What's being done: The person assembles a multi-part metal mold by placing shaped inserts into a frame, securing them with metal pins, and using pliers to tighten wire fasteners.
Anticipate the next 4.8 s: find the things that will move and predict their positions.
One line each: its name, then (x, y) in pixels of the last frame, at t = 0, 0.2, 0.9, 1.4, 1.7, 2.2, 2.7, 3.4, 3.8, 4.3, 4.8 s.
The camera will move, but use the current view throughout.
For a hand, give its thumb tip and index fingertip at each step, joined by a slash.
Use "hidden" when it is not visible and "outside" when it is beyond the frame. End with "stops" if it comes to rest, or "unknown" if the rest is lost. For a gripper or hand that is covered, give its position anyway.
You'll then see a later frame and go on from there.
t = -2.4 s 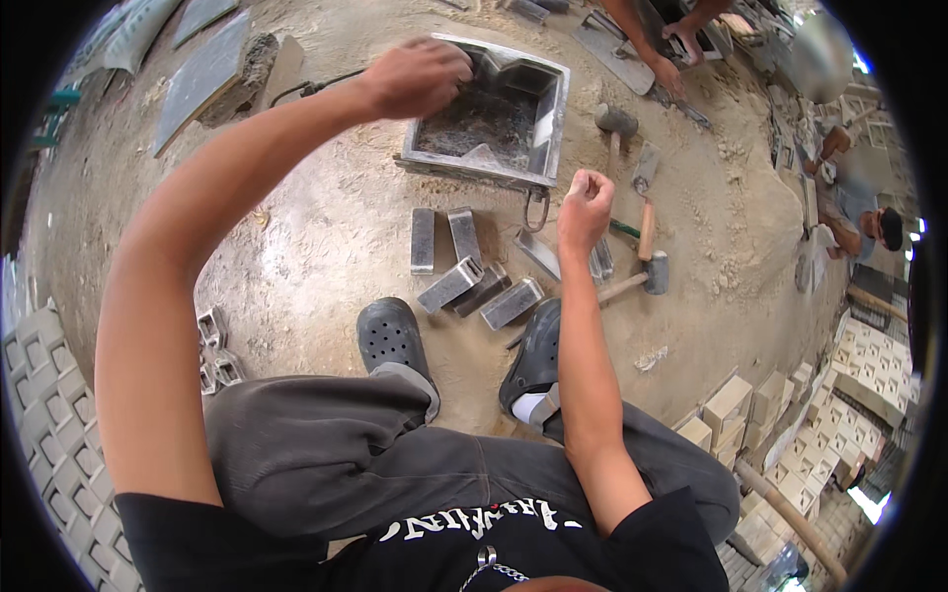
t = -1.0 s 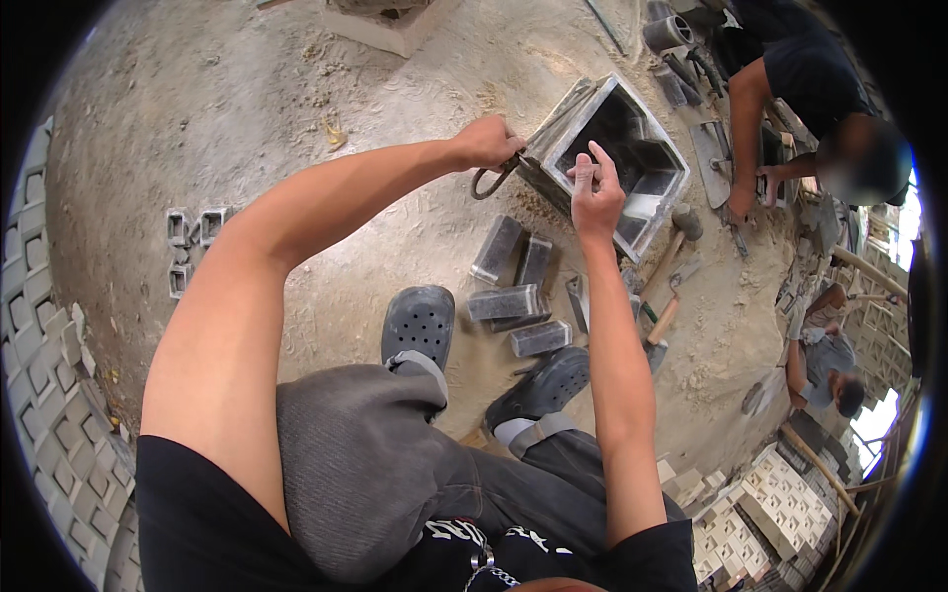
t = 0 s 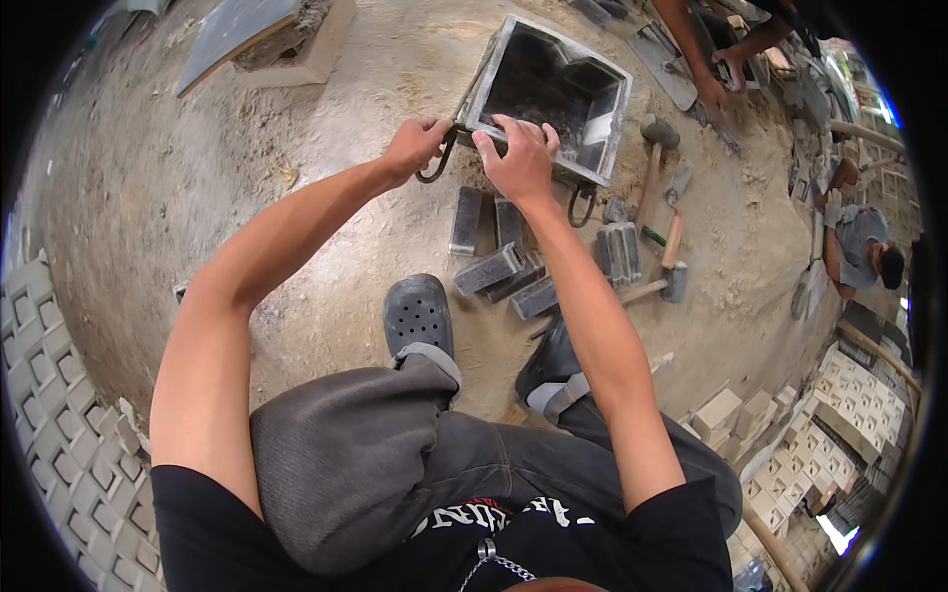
left hand: (449, 125)/(450, 138) (451, 141)/(463, 140) (442, 132)/(441, 135) (445, 132)/(444, 135) (498, 77)/(468, 80) (490, 100)/(468, 82) (496, 100)/(478, 85) (499, 89)/(476, 87) (529, 96)/(518, 55) (566, 168)/(610, 133) (569, 176)/(608, 135)
right hand: (479, 135)/(497, 119) (487, 144)/(499, 127) (459, 161)/(445, 161) (430, 162)/(452, 171) (428, 161)/(462, 163) (431, 159)/(449, 161) (436, 154)/(439, 161) (434, 153)/(441, 153) (511, 178)/(522, 188) (551, 184)/(584, 193) (559, 190)/(562, 192)

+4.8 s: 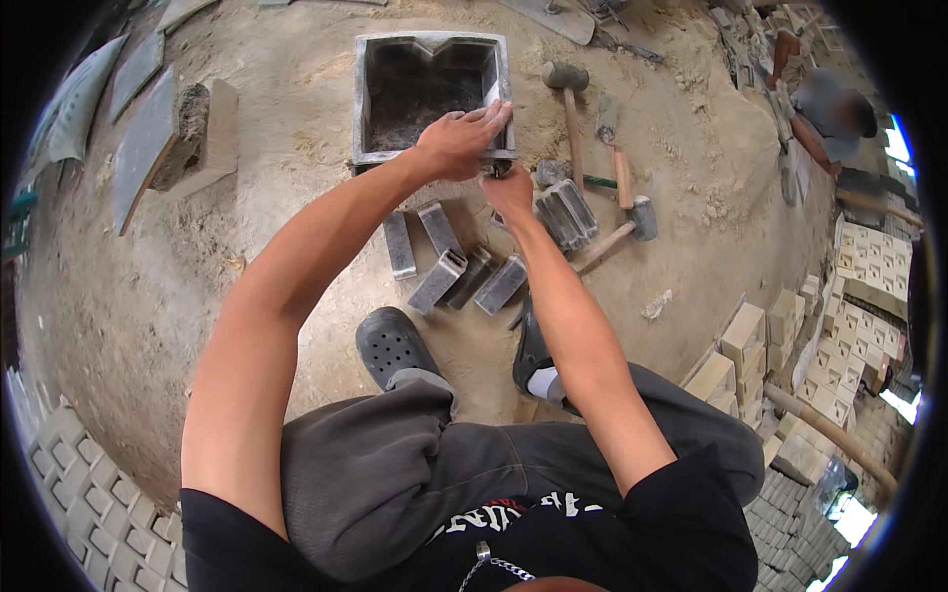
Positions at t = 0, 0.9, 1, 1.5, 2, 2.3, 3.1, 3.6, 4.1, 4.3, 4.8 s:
star-patterned metal mold insert: (188, 391) (188, 391) (188, 391) (213, 414) (216, 414) (218, 418) (218, 412) (189, 410) (184, 366) (232, 289) (358, 187)
left hand: (487, 160)/(508, 104) (266, 339)/(258, 335) (250, 374)/(239, 377) (251, 391)/(238, 409) (247, 395)/(240, 413) (252, 402)/(234, 416) (270, 394)/(240, 410) (222, 400)/(225, 407) (198, 414)/(241, 330) (238, 332)/(320, 245) (321, 265)/(418, 194)
right hand: (488, 176)/(493, 176) (504, 182)/(522, 166) (505, 180)/(525, 164) (503, 177)/(529, 163) (500, 175)/(528, 161) (503, 173)/(532, 159) (497, 172)/(523, 162) (494, 177)/(525, 166) (368, 258)/(375, 223) (353, 267)/(347, 199) (417, 227)/(420, 166)

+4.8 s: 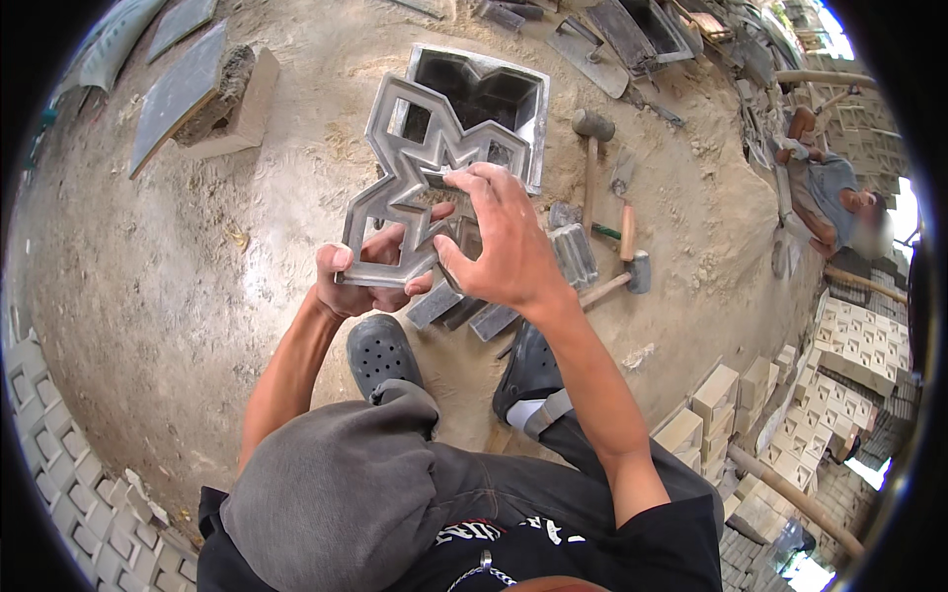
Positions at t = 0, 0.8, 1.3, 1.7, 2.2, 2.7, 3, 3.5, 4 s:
star-patterned metal mold insert: (432, 185) (421, 206) (462, 142) (474, 107) (472, 107) (474, 106) (466, 108) (466, 109) (506, 104)
left hand: (346, 256)/(445, 209) (379, 294)/(426, 273) (425, 210)/(453, 216) (429, 131)/(413, 132) (418, 132)/(389, 119) (419, 129)/(396, 118) (413, 136)/(396, 117) (403, 131)/(395, 112) (432, 115)/(452, 127)
right hand: (440, 240)/(455, 182) (407, 266)/(421, 231) (442, 188)/(463, 174) (452, 130)/(476, 126) (446, 130)/(470, 124) (442, 130)/(464, 122) (437, 136)/(457, 126) (427, 136)/(447, 125) (529, 110)/(518, 107)

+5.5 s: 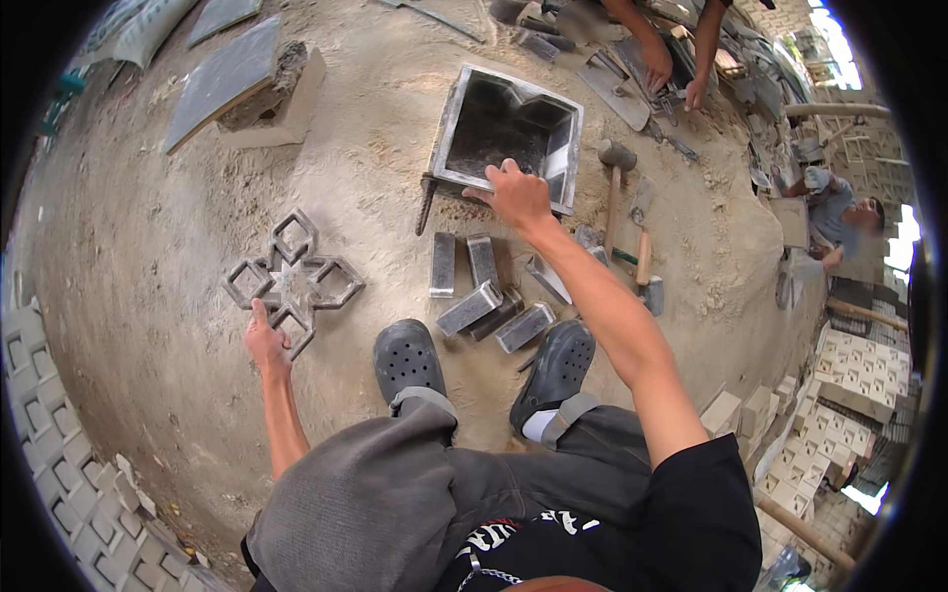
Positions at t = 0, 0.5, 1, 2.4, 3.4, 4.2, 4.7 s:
star-patterned metal mold insert: (292, 281) (311, 282) (314, 290) (314, 290) (314, 290) (300, 281) (299, 286)
left hand: (256, 298)/(274, 313) (283, 303)/(283, 329) (473, 177)/(485, 190) (451, 125)/(439, 121) (437, 138)/(439, 128) (311, 247)/(272, 235) (275, 282)/(242, 298)
right hand: (467, 196)/(497, 182) (515, 118)/(552, 126) (630, 129)/(590, 137) (562, 156)/(576, 170) (546, 156)/(555, 170) (558, 205)/(575, 199) (416, 239)/(418, 230)

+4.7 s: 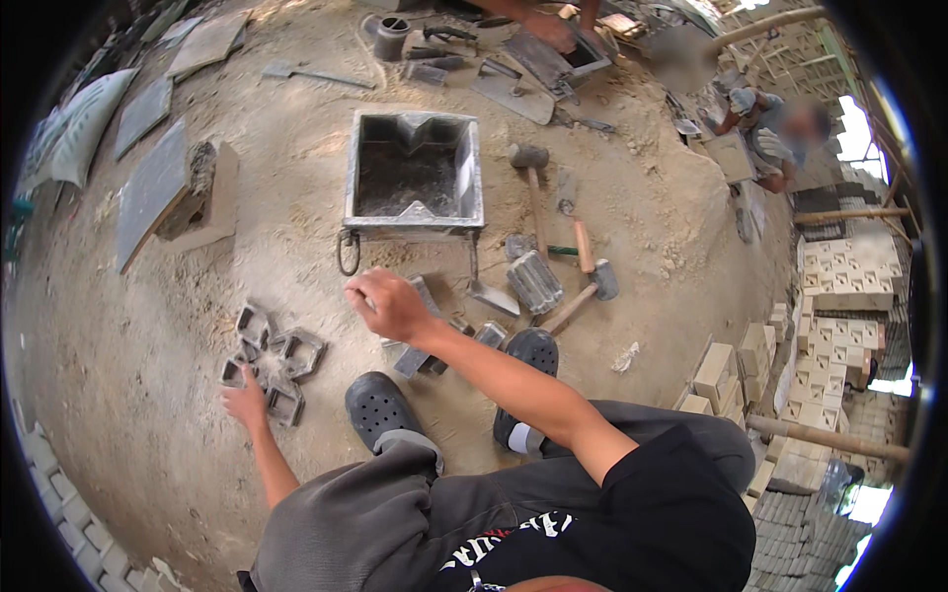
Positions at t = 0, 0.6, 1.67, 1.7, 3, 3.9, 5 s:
star-patterned metal mold insert: (273, 363) (275, 361) (272, 360) (272, 360) (416, 189) (412, 154) (416, 167)
left hand: (249, 365)/(225, 386) (267, 380)/(261, 395) (279, 378)/(251, 390) (278, 379)/(250, 391) (372, 209)/(381, 200) (382, 202)/(379, 198) (374, 203)/(362, 195)
right hand: (354, 299)/(354, 289) (303, 344)/(312, 324) (293, 360)/(309, 354) (289, 360)/(306, 356) (444, 262)/(429, 224) (413, 186)/(439, 161) (396, 196)/(422, 175)

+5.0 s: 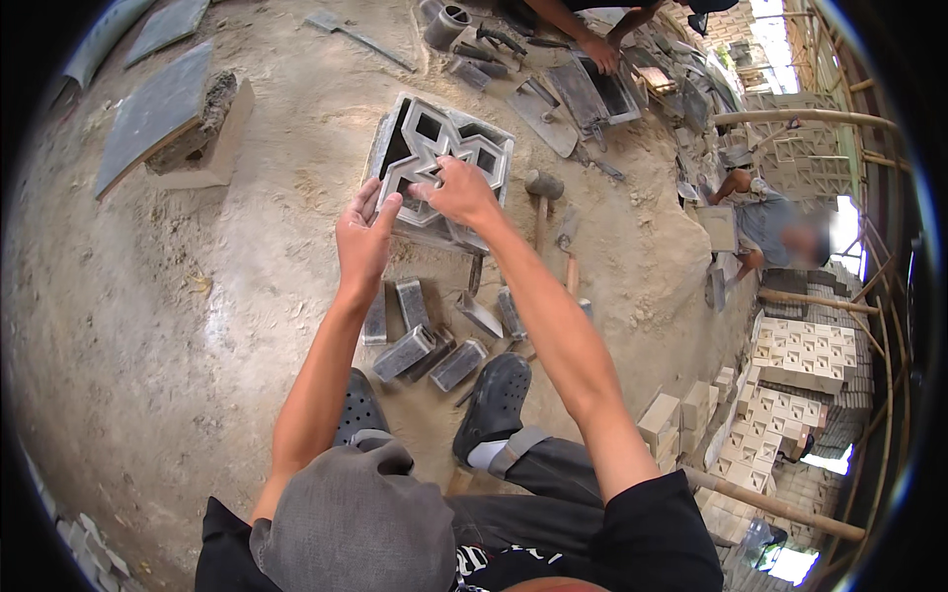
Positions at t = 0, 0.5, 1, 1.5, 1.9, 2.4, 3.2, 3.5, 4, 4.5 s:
right hand: (414, 190)/(443, 174) (411, 177)/(442, 166) (410, 183)/(442, 169) (409, 178)/(436, 166) (412, 181)/(431, 156) (412, 184)/(431, 171) (410, 187)/(429, 157) stops

